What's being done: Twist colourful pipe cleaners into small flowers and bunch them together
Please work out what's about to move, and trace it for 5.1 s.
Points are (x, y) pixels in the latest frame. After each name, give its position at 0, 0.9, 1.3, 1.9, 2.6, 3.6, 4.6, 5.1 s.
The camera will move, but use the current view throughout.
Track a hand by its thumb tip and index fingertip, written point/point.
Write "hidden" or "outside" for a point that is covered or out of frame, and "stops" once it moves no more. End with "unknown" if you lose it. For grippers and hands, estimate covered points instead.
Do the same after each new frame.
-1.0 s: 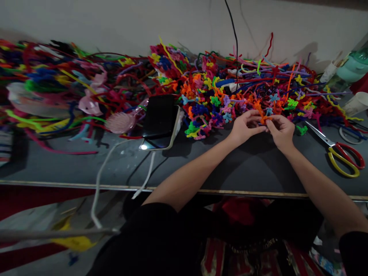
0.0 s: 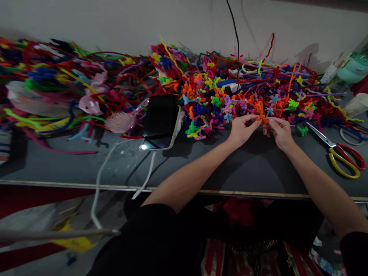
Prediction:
orange pipe cleaner flower: (263, 118) (264, 122) (262, 122) (262, 121) (262, 123) (261, 122) (260, 123) (256, 122)
right hand: (268, 120)/(263, 121) (262, 129)/(265, 125) (264, 124)/(263, 123) (264, 123)/(264, 124) (263, 126)/(263, 122) (263, 120)/(263, 111) (264, 122)/(260, 123) (260, 123)/(256, 125)

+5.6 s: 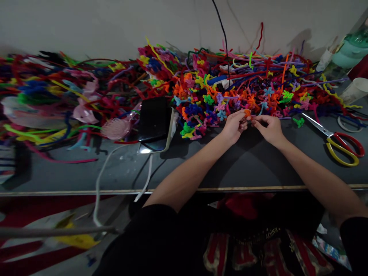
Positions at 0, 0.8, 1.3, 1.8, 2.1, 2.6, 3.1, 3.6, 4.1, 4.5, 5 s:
orange pipe cleaner flower: (248, 113) (254, 118) (256, 112) (257, 113) (256, 114) (253, 115) (254, 116) (251, 114) (253, 114) stops
left hand: (248, 113)/(248, 114) (254, 118)/(251, 110) (252, 114)/(255, 111) (256, 117)/(255, 111) (256, 118)/(253, 114) (252, 118)/(255, 112) (251, 118)/(255, 114) (251, 115)/(254, 113) (252, 115)/(254, 114) (254, 113)/(254, 112) (256, 115)/(256, 116)
right hand: (252, 121)/(250, 122) (255, 122)/(252, 115) (257, 117)/(255, 111) (259, 116)/(255, 109) (260, 116)/(257, 112) (258, 116)/(257, 116) (255, 117)/(255, 119) (252, 119)/(255, 119) (253, 118)/(254, 120) (255, 117)/(255, 116) (258, 113)/(257, 115)

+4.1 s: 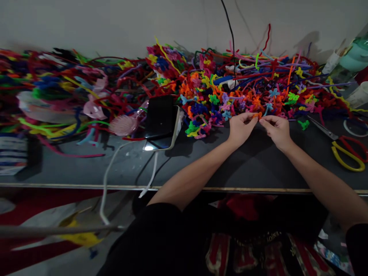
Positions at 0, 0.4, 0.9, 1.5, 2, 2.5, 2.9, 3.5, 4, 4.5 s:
left hand: (257, 116)/(259, 115) (259, 114)/(259, 113) (261, 117)/(261, 118) (260, 123)/(261, 120) (259, 118)/(258, 118) (260, 118)/(258, 118) (261, 115)/(258, 117) (260, 117)/(259, 117) stops
right hand: (258, 119)/(259, 121) (260, 118)/(260, 117) (264, 114)/(262, 117) (261, 116)/(259, 117) (261, 119)/(261, 118) (262, 116)/(260, 120) (263, 115)/(262, 117) (265, 118)/(264, 117) stops

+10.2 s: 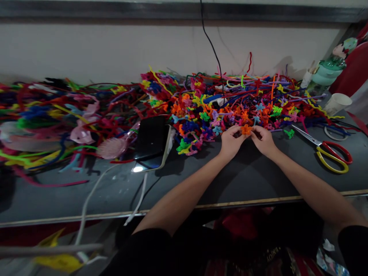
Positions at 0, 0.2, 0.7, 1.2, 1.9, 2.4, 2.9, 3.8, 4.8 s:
left hand: (251, 132)/(247, 132) (250, 131)/(246, 133) (250, 132)/(249, 133) (248, 130)/(247, 133) (247, 131)/(248, 135) (241, 130)/(244, 132) (241, 131)/(244, 134) (240, 132)/(243, 134) (243, 127)/(245, 123)
right hand: (247, 131)/(247, 134) (248, 134)/(248, 135) (249, 134)/(249, 134) (246, 133)/(247, 136) (245, 134)/(245, 134) (249, 132)/(246, 124) (246, 133)/(247, 130) (244, 135)/(246, 124) (246, 134)/(247, 125)

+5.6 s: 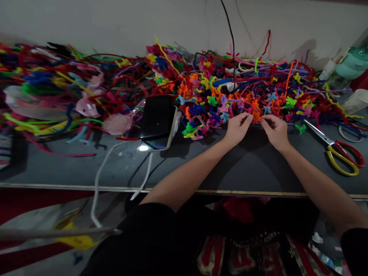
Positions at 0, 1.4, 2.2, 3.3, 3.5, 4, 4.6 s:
orange pipe cleaner flower: (256, 117) (253, 119) (249, 113) hidden hidden hidden hidden
left hand: (255, 115)/(253, 124) (250, 114)/(251, 118) (255, 126)/(258, 121) (248, 117)/(250, 110) (254, 122)/(259, 113) (259, 122)/(260, 127) (256, 120)/(258, 116)
right hand: (260, 119)/(258, 118) (258, 121)/(255, 119) (259, 69)/(264, 73) unknown

